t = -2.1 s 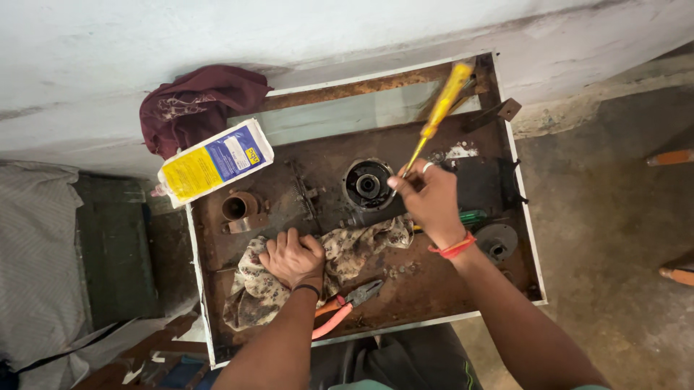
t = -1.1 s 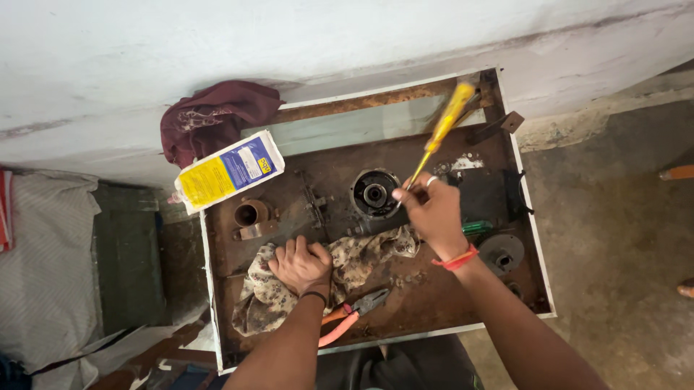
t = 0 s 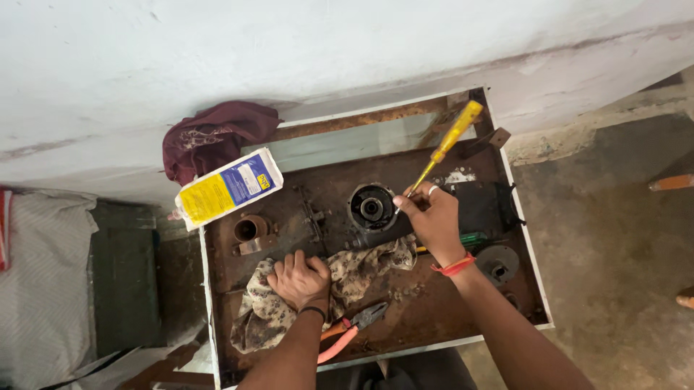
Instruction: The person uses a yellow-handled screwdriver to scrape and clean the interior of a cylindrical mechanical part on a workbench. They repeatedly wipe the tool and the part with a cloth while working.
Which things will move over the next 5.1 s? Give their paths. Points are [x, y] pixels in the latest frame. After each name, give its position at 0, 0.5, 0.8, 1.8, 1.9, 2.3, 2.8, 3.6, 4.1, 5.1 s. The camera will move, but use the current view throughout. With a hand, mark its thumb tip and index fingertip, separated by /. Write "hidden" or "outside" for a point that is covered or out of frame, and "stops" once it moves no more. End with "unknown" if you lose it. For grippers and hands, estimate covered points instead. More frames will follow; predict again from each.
yellow-handled screwdriver: [440, 153] [431, 156] [432, 156] [424, 156] [430, 150] [422, 159] [423, 158] [433, 160] stops

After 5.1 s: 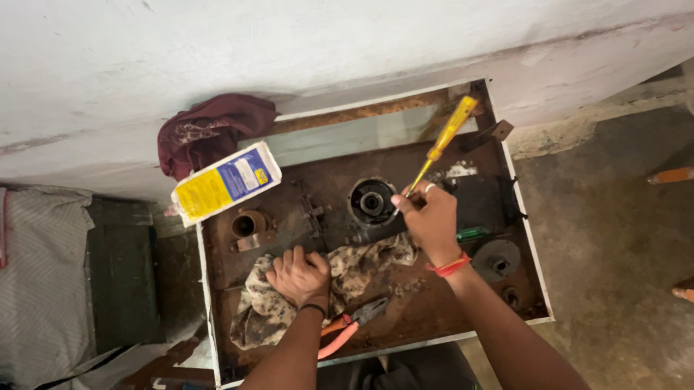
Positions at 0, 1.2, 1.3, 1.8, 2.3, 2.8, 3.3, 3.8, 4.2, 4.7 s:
yellow-handled screwdriver: [437, 152] [433, 156] [432, 157] [426, 158] [427, 156] [433, 161] [437, 164] [442, 165] [437, 162] [440, 159]

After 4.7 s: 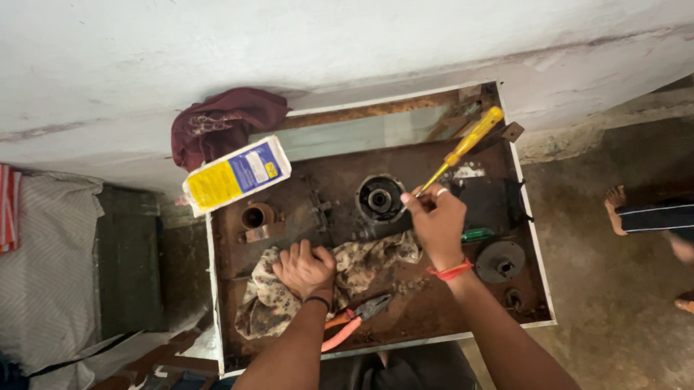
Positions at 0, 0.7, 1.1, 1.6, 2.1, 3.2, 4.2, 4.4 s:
yellow-handled screwdriver: [454, 157] [443, 163] [451, 163] [457, 166] [456, 167] [454, 185] [486, 198] [475, 230]

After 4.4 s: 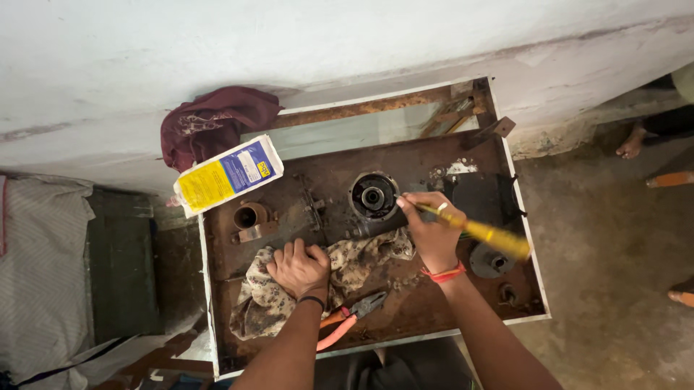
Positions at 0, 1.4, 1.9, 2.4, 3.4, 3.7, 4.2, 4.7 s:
yellow-handled screwdriver: [468, 226] [441, 259] [438, 267] [437, 250] [443, 238] [444, 238] [438, 235] [425, 241]
right hand: [403, 200]/[410, 199] [402, 203]/[409, 210] [400, 200]/[406, 207] [400, 196]/[407, 203] [398, 193]/[407, 197] [399, 191]/[406, 196] [396, 189]/[403, 191] [384, 188]/[387, 184]

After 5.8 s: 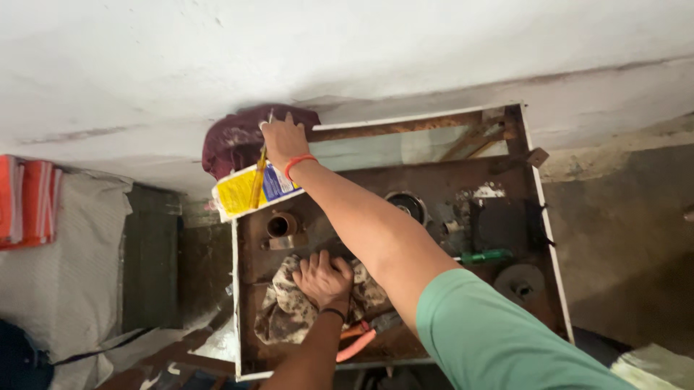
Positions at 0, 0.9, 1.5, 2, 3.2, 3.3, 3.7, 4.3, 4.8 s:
yellow-handled screwdriver: [260, 168] hidden hidden [636, 389] [492, 243] [494, 245] [478, 285] [470, 301] [471, 297]
maroon cloth: [245, 136] [583, 159] hidden hidden hidden hidden hidden hidden hidden
right hand: [267, 146]/[263, 127] outside [634, 353]/[611, 351] [608, 382]/outside [426, 239]/[428, 235] [426, 239]/[429, 235] [421, 242]/[426, 241] stops

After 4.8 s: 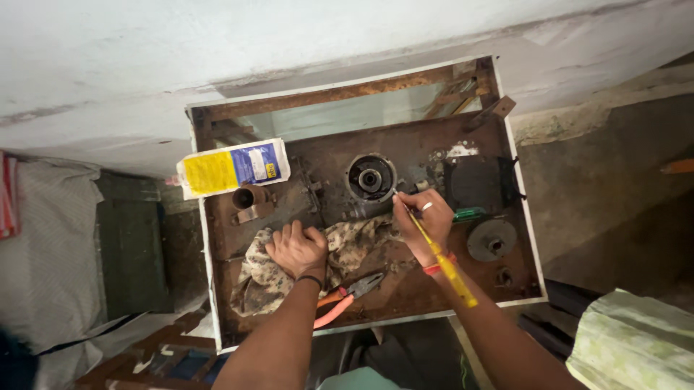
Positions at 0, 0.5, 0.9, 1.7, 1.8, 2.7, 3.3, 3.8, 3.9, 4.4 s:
yellow-handled screwdriver: [438, 253] [445, 246] [438, 259] [428, 261] [433, 260] [414, 268] [423, 265] [431, 259] [418, 270] [412, 271]
right hand: [391, 200]/[395, 203] [400, 196]/[405, 196] [396, 205]/[401, 203] [390, 203]/[396, 206] [395, 201]/[401, 205] [385, 205]/[391, 213] [385, 206]/[391, 211] [392, 203]/[397, 206] [385, 209]/[389, 211] [378, 212]/[383, 214]

